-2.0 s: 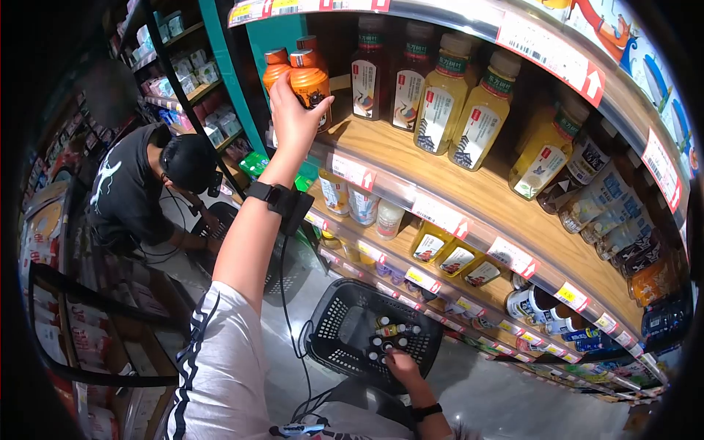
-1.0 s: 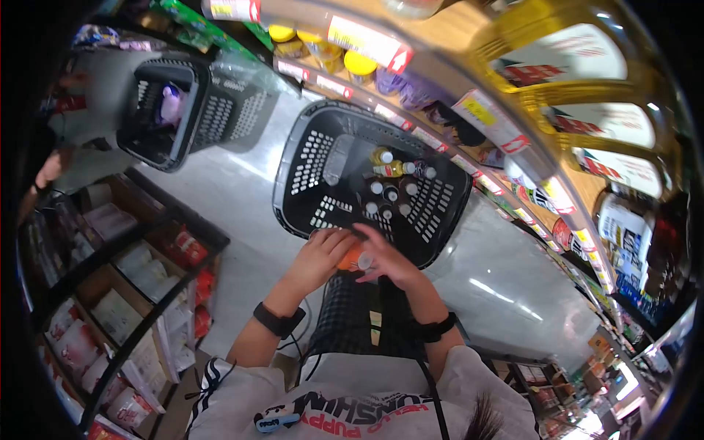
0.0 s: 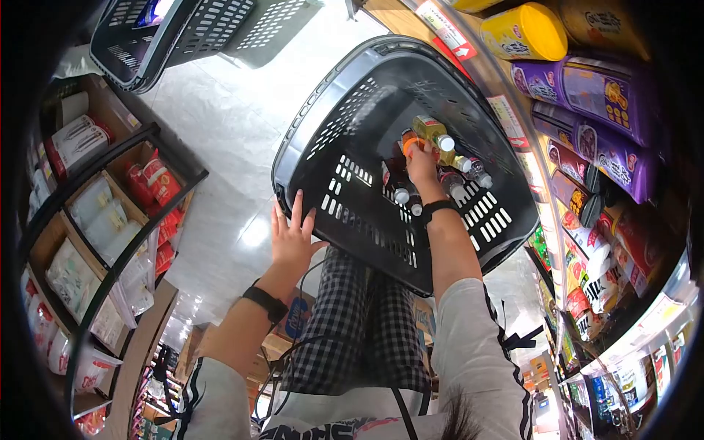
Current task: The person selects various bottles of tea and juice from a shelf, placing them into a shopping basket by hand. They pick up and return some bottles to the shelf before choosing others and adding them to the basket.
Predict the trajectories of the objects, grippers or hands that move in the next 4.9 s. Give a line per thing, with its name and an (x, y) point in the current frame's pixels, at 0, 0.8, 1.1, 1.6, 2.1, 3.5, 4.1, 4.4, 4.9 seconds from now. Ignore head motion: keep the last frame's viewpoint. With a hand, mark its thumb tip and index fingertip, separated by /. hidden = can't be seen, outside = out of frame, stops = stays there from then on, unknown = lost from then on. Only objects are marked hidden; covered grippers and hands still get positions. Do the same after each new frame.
left hand: (325, 243)/(311, 208) (320, 246)/(316, 206) (349, 385)/(355, 373) outside outside outside outside outside unknown
right hand: (408, 157)/(410, 149) (392, 215)/(398, 200) (456, 317)/(458, 303) outside unknown

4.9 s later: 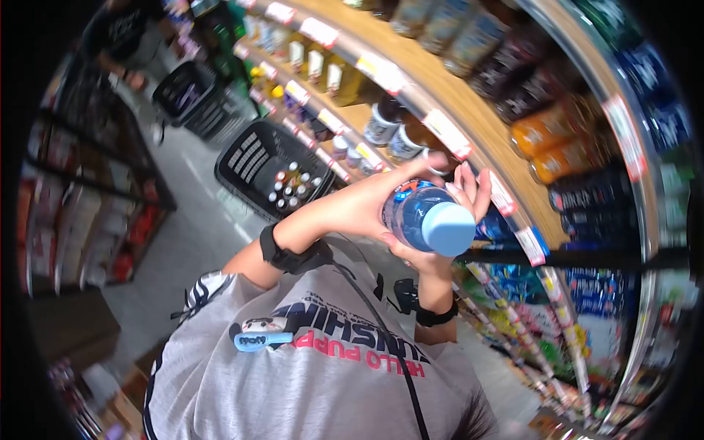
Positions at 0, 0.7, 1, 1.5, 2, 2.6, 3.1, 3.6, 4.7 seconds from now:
blue sports drink bottle with light blue cap: (425, 217) (284, 200) (250, 179) (260, 185) (263, 192) stops
left hand: (408, 255)/(441, 158) (273, 204)/(289, 185) (231, 184)/(233, 172) (233, 187)/(236, 187) (245, 172)/(249, 170) (211, 194)/(218, 175) (323, 208)/(331, 180) (339, 259)/(348, 250) (229, 238)/(231, 239)
right hand: (378, 239)/(465, 175) (302, 186)/(298, 196) (251, 178)/(260, 171) (256, 190)/(261, 181) (266, 201)/(268, 199) (386, 239)/(387, 237) (433, 278)/(441, 271) (398, 306)/(410, 300) (477, 226)/(506, 232)

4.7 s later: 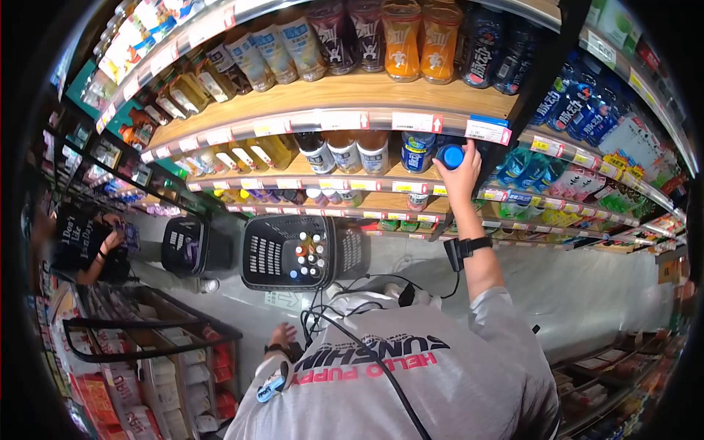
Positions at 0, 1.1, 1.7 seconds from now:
blue-labelled bottle with dark blue cap: (450, 155) (332, 269) (293, 261)
left hand: (284, 322)/(288, 322) (328, 290)/(340, 255) (302, 274)/(297, 251)
right hand: (436, 160)/(461, 142) (323, 284)/(318, 261) (297, 267)/(296, 256)

